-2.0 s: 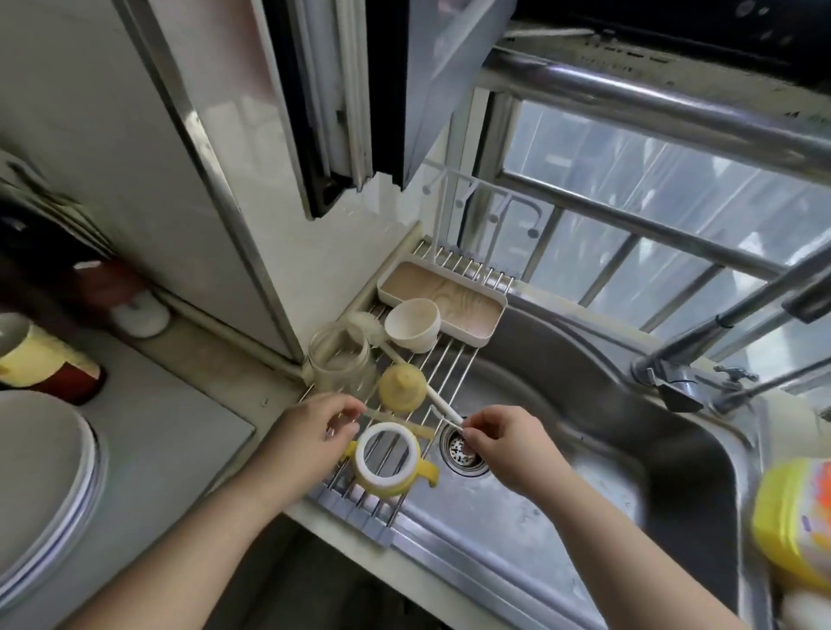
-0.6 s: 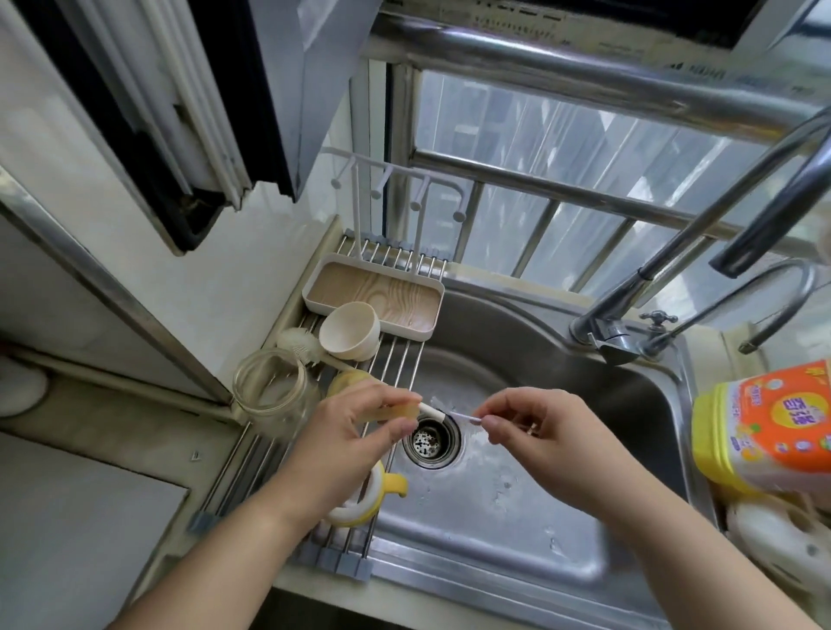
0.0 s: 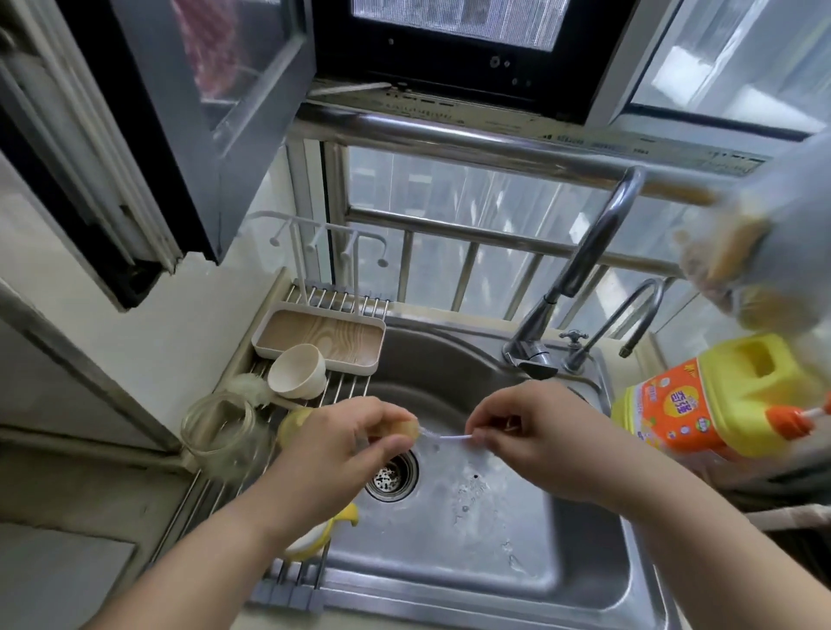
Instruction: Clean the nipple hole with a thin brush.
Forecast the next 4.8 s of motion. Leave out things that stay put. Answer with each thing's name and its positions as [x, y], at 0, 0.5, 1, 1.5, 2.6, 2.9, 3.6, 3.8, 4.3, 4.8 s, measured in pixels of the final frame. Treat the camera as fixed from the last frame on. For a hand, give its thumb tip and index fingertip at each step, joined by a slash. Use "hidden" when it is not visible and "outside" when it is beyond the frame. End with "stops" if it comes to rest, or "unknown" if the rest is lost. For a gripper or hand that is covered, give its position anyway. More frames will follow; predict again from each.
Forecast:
thin white straw brush: [452, 436] [495, 416] [530, 388] [530, 413] [507, 418] [514, 432] [513, 420] [518, 414] [519, 411] [526, 400]
pale yellow bottle straw: [396, 429] [459, 424] [490, 419] [480, 412] [467, 410] [481, 428] [480, 415] [490, 415] [484, 416] [488, 406]
left hand: [413, 440]/[425, 425] [466, 424]/[463, 435] [503, 413]/[499, 433] [480, 423]/[501, 417] [481, 420]/[486, 418] [480, 437]/[484, 432] [464, 415]/[474, 422] [478, 418]/[483, 427] [469, 413]/[465, 443] [473, 405]/[470, 434]
right hand: [471, 428]/[459, 437] [513, 412]/[506, 417] [555, 393]/[549, 392] [559, 411]/[544, 404] [530, 418]/[524, 428] [529, 429]/[525, 440] [528, 424]/[522, 434] [521, 418]/[520, 425] [534, 417]/[533, 416] [546, 408]/[543, 406]

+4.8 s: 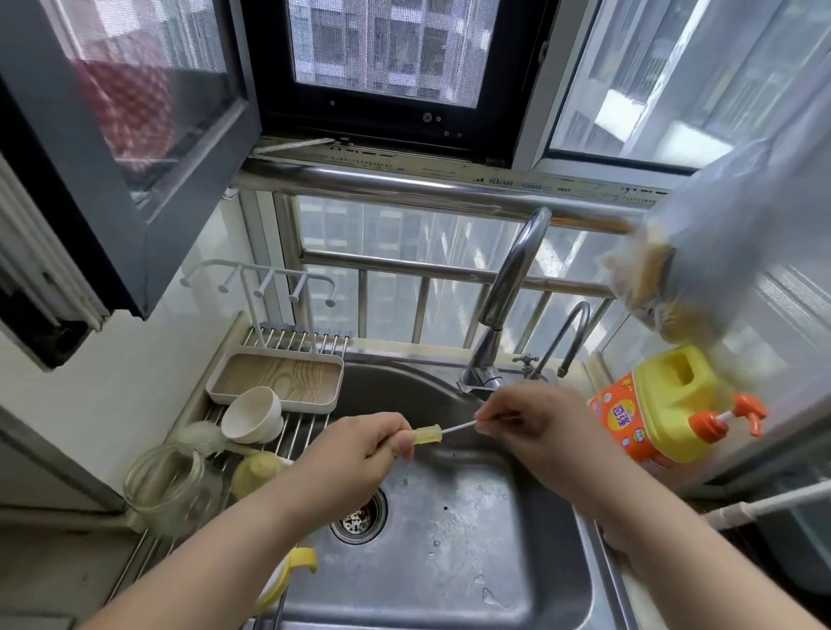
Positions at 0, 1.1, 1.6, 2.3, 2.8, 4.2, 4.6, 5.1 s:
thin white straw brush: [460, 426] [463, 431] [462, 427] [491, 410] [457, 401] [446, 410] [438, 417] [444, 404]
pale yellow bottle straw: [423, 435] [432, 439] [436, 435] [382, 434] [357, 421] [402, 428] [399, 424] [413, 421]
left hand: [411, 435]/[407, 463] [421, 440]/[421, 466] [423, 440]/[427, 467] [393, 442]/[380, 434] [369, 400]/[393, 409] [400, 426]/[398, 448] [396, 419]/[400, 441] [415, 416]/[410, 440]
right hand: [479, 431]/[475, 431] [472, 433]/[469, 446] [464, 433]/[470, 441] [515, 427]/[520, 437] [494, 422]/[491, 431] [489, 396]/[483, 405] [479, 404]/[475, 414] [474, 397]/[471, 401]

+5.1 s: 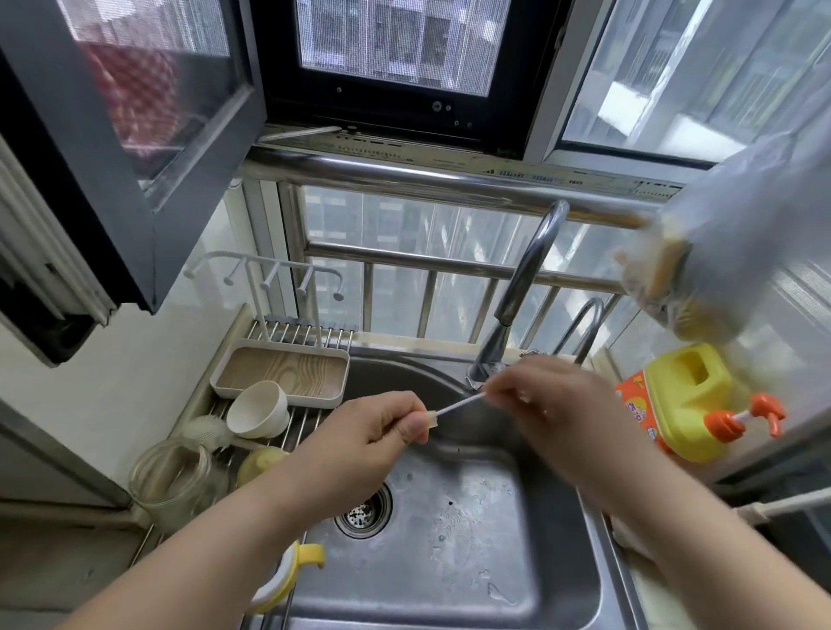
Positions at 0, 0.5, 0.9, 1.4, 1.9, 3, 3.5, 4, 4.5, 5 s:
thin white straw brush: [461, 403] [455, 397] [468, 394] [472, 403] [468, 412] [486, 394] [481, 393] [400, 427] [331, 480] [342, 463]
pale yellow bottle straw: [430, 420] [426, 413] [417, 397] [448, 415] [447, 429] [452, 430] [438, 431] [304, 467] [200, 530] [190, 536]
left hand: [431, 414]/[427, 439] [428, 408]/[425, 436] [397, 408]/[412, 425] [425, 405]/[420, 435] [423, 407]/[421, 443] [431, 409]/[427, 440] [429, 405]/[418, 444] [336, 456]/[338, 458] [209, 532]/[225, 517] [222, 522]/[230, 507]
right hand: [492, 396]/[488, 399] [478, 396]/[477, 397] [497, 402]/[499, 410] [490, 391]/[497, 419] [484, 398]/[496, 423] [511, 378]/[526, 406] [507, 376]/[516, 402] [431, 413]/[441, 436] [366, 471]/[371, 491] [375, 460]/[378, 480]

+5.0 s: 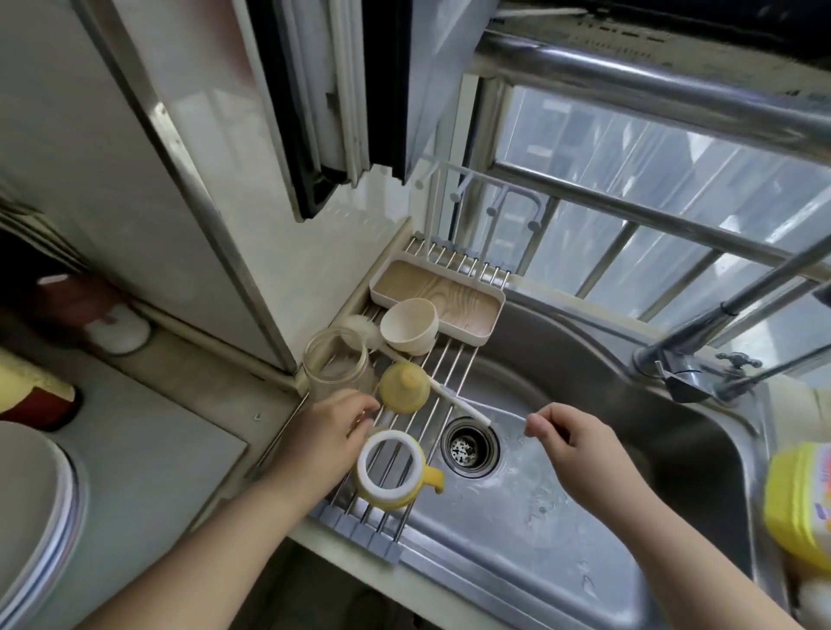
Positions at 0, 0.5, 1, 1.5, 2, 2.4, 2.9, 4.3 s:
thin white straw brush: [491, 408] [529, 408] [535, 363] [643, 356] [715, 430] [715, 437] [722, 435] [711, 433]
yellow silicone bottle nipple: [404, 386] [419, 393] [466, 401] [573, 431] [575, 366] [576, 367] [608, 409] [596, 421]
left hand: [369, 420]/[377, 409] [401, 377]/[416, 371] [453, 389]/[453, 377] [577, 414]/[582, 427] [604, 373]/[563, 360] [581, 356]/[611, 315] [633, 410]/[668, 405] [626, 425]/[652, 428]
right hand: [527, 417]/[527, 439] [568, 422]/[564, 445] [534, 392]/[526, 407] [603, 407]/[587, 445] [774, 490]/[777, 486] [778, 489]/[775, 518] [799, 447]/[778, 450] [771, 432]/[769, 477]

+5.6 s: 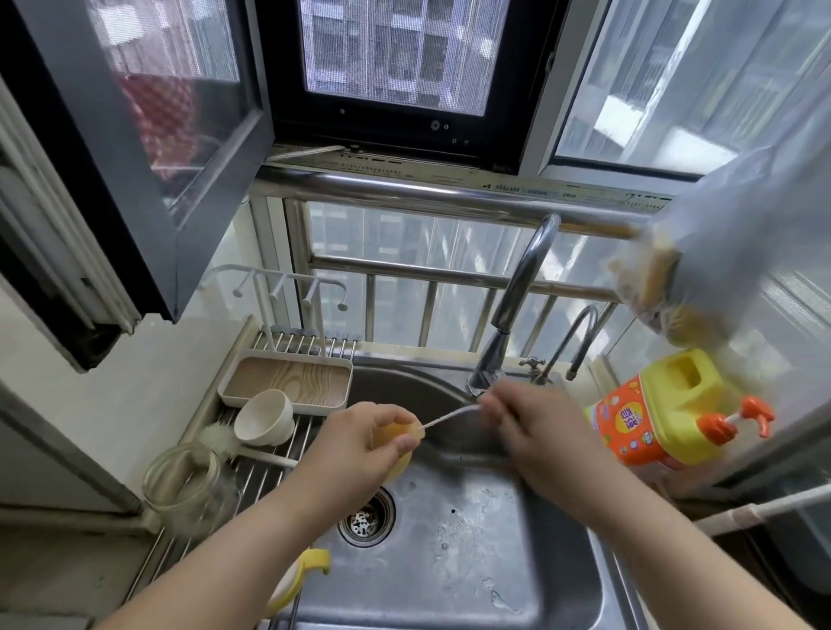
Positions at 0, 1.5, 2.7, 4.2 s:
thin white straw brush: [453, 414] [454, 441] [479, 433] [444, 415]
yellow silicone bottle nipple: [397, 440] [395, 445] [411, 444] [426, 434]
left hand: [421, 433]/[429, 431] [420, 438]/[423, 441] [411, 461]/[412, 439] [448, 422]/[450, 429]
right hand: [477, 397]/[497, 434] [498, 443]/[507, 445] [518, 444]/[505, 433] [456, 415]/[446, 417]

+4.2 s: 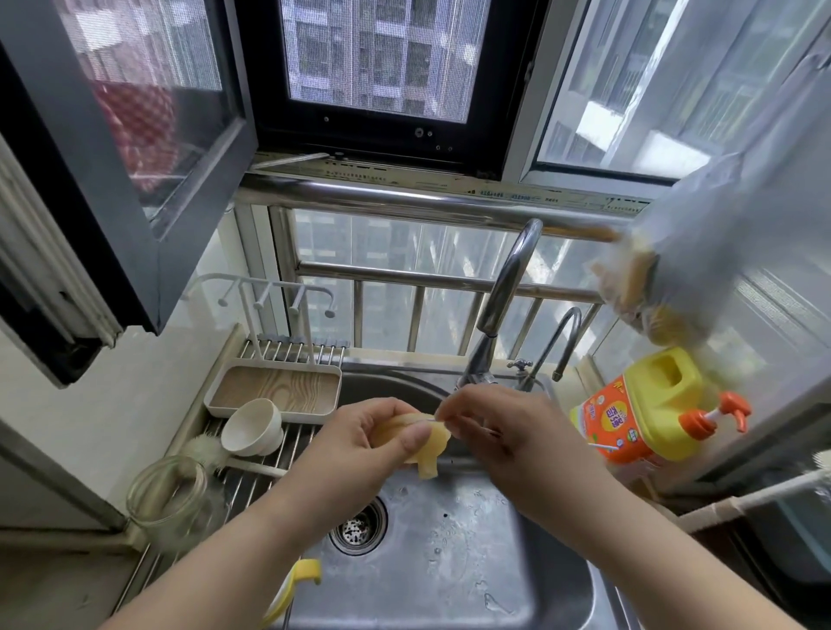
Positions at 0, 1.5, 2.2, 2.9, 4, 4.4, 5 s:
thin white straw brush: [431, 420] [443, 426] [450, 423] [459, 423] [446, 434] [453, 437] [452, 425]
left hand: [435, 427]/[438, 434] [447, 461]/[430, 437] [433, 453]/[431, 436] [440, 448]/[431, 429] [437, 458]/[447, 423] [428, 456]/[437, 424] [426, 441]/[437, 415]
right hand: [443, 419]/[434, 422] [446, 423]/[445, 421] [450, 415]/[453, 417] [459, 419]/[462, 422] [442, 424]/[452, 443] [456, 424]/[473, 453] [449, 418]/[461, 439]

